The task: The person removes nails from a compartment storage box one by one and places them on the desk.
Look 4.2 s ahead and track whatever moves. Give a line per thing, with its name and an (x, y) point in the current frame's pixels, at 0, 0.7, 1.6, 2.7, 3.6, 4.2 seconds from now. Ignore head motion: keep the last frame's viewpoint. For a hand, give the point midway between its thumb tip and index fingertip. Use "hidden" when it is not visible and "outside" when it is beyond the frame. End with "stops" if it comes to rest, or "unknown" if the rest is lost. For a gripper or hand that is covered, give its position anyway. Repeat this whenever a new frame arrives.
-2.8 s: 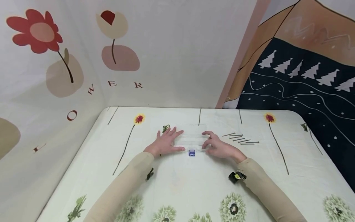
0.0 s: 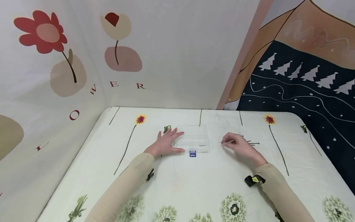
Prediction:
right hand: (218, 144) (220, 141) (217, 138) (203, 144) (201, 153) (200, 152)

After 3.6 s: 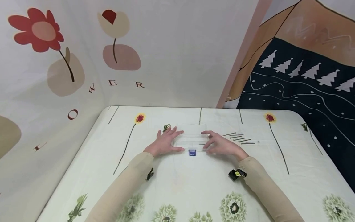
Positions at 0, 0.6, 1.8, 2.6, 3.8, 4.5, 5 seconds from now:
right hand: (201, 151) (200, 151) (203, 151) (202, 151) (211, 142) (217, 139) (218, 139)

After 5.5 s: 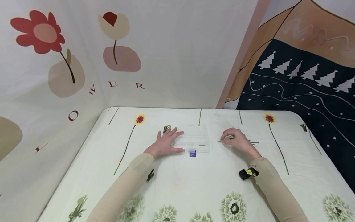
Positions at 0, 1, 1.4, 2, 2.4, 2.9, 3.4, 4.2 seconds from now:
right hand: (218, 140) (216, 137) (210, 137) (202, 142) (201, 145) (201, 148) (199, 151) (199, 152)

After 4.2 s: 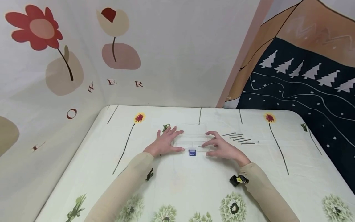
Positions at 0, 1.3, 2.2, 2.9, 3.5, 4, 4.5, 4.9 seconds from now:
small thin nail: (201, 146) (202, 149) (203, 150) hidden hidden hidden (218, 141) (220, 141)
right hand: (199, 151) (200, 153) (202, 153) (202, 151) (202, 150) (205, 143) (213, 141) (218, 142)

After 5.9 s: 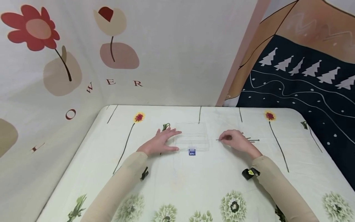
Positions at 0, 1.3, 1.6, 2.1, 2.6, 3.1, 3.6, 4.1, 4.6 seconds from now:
right hand: (216, 141) (203, 138) (197, 138) (189, 142) (182, 146) (180, 151) (181, 152) (181, 152) (179, 150)

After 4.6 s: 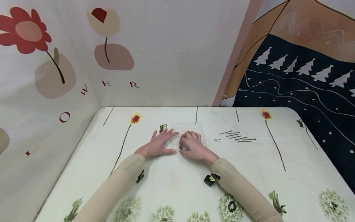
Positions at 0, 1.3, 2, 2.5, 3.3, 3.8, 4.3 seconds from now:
small thin nail: (180, 150) (182, 142) (188, 140) (194, 140) (206, 139) (215, 138) hidden
right hand: (176, 151) (177, 143) (184, 141) (190, 141) (202, 140) (212, 138) unknown

